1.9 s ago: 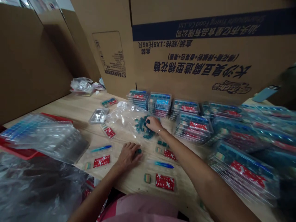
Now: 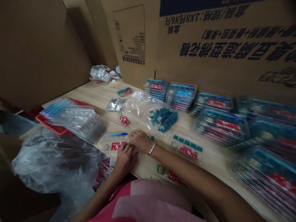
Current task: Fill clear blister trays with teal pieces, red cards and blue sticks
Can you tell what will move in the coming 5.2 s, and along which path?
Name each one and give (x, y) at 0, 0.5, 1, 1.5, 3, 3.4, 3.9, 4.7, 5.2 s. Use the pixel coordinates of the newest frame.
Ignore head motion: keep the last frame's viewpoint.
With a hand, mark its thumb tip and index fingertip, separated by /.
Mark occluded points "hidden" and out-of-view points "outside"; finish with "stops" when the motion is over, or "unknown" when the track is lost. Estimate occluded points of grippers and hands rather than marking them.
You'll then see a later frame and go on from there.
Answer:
clear blister tray with a row of teal pieces: (144, 139) (142, 141) (148, 145) (175, 180) (174, 165) (171, 163) (165, 167) (173, 168) (183, 170)
clear blister tray with red card and blue stick: (172, 174) (172, 174) (172, 174) (172, 174) (172, 174) (175, 169) (167, 174) (174, 176) (183, 176)
left hand: (137, 151)/(138, 148) (128, 149)/(128, 146) (132, 149)/(129, 138) (154, 183)/(164, 184) (163, 160)/(163, 155) (160, 158)/(160, 152) (157, 161)/(159, 153) (127, 148)/(127, 141) (154, 139)/(156, 134)
right hand: (131, 139)/(130, 139) (152, 147)/(153, 150) (158, 151)/(158, 155) (201, 200)/(186, 191) (196, 171)/(196, 155) (192, 169)/(190, 160) (171, 195)/(168, 163) (182, 197)/(173, 163) (174, 151)/(173, 142)

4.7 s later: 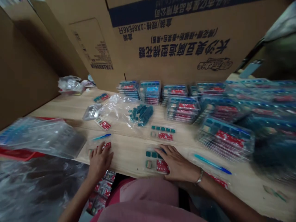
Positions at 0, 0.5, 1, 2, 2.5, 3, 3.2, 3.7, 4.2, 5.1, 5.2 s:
clear blister tray with a row of teal pieces: (157, 156) (166, 155) stops
clear blister tray with red card and blue stick: (159, 162) (167, 160) stops
clear blister tray for teal pieces: hidden hidden hidden hidden hidden (127, 127) (136, 139) (133, 141) (137, 153) hidden hidden
left hand: (111, 151)/(111, 145) (135, 135)/(137, 131) (95, 112)/(94, 112) (98, 106)/(95, 110) unknown
right hand: (167, 177)/(155, 150) (154, 140)/(152, 133) (156, 144)/(153, 140) (136, 110)/(133, 110) (139, 112)/(137, 111) (147, 117)/(144, 114) (145, 127)/(143, 126) (140, 135)/(140, 133) (142, 117)/(139, 112) (146, 122)/(144, 122) (148, 122)/(147, 124)

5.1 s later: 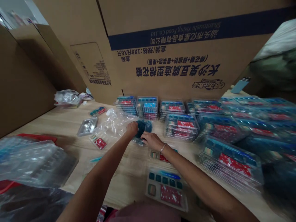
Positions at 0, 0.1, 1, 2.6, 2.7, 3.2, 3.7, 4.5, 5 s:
clear blister tray for teal pieces: hidden hidden (139, 172) (133, 168) (132, 167) (132, 164) stops
small teal square piece: hidden hidden hidden hidden hidden (137, 129) (136, 143) (123, 158) (118, 164)
left hand: (136, 127)/(138, 126) (135, 126)/(138, 125) (133, 166)/(137, 168) (134, 168)/(137, 166) (133, 167)/(136, 164) (132, 162)/(135, 160) (125, 158)/(125, 157) (124, 160)/(123, 158) (121, 165)/(121, 161)
right hand: (143, 140)/(141, 140) (145, 141)/(144, 143) (140, 169)/(140, 171) unknown

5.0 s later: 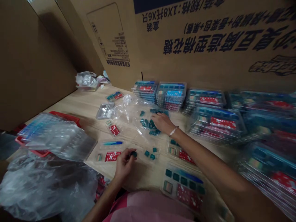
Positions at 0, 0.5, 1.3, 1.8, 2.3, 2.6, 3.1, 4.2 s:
small teal square piece: (134, 154) (142, 151) stops
small teal square piece: hidden hidden (150, 119) (146, 138) (142, 143) (139, 146) hidden (138, 148)
left hand: (136, 155)/(136, 151) (139, 156)/(139, 154) (141, 153)/(143, 153) (143, 140)/(144, 139) (139, 144)/(140, 146) (135, 158)/(137, 159) (136, 158)/(139, 159) (137, 157)/(136, 147)
right hand: (153, 122)/(150, 125) (143, 154)/(143, 152) (151, 120)/(149, 122) (147, 136)/(147, 135) (145, 144)/(142, 143) (140, 148)/(138, 147) (136, 150)/(137, 151) (144, 145)/(142, 145)

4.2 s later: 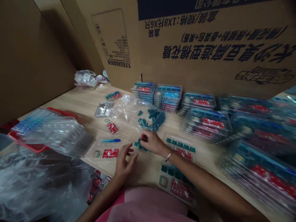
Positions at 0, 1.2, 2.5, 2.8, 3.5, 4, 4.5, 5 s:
small teal square piece: hidden hidden hidden hidden (144, 119) (140, 155) (136, 165) (135, 145)
left hand: (136, 153)/(134, 144) (124, 146)/(121, 145) (136, 146)/(138, 148) (137, 148)/(140, 146) (137, 149)/(141, 144) (141, 157)/(140, 153) (138, 168)/(136, 163) (134, 160)/(136, 157)
right hand: (142, 142)/(140, 141) (151, 120)/(148, 120) (139, 117)/(135, 117) (141, 118)/(139, 119) (145, 120)/(142, 120) (139, 156)/(141, 154) (138, 167)/(140, 166) (137, 149)/(136, 149)

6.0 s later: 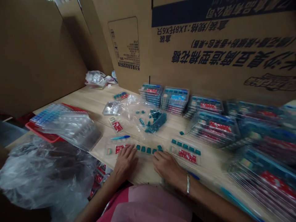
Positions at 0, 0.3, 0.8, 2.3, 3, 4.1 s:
clear blister tray for teal pieces: (146, 151) (149, 159) (121, 142) (131, 151) stops
clear blister tray with red card and blue stick: (118, 146) (118, 146) (118, 146) (132, 157) stops
left hand: (135, 156)/(137, 151) (139, 160)/(140, 162) (107, 142)/(106, 137) (128, 161)/(131, 149) (130, 162)/(131, 149) (132, 166)/(133, 149)
right hand: (155, 163)/(153, 165) (162, 166)/(154, 163) (127, 140)/(127, 131) (142, 148)/(140, 146) (155, 147)/(154, 148) (150, 122)/(148, 125)

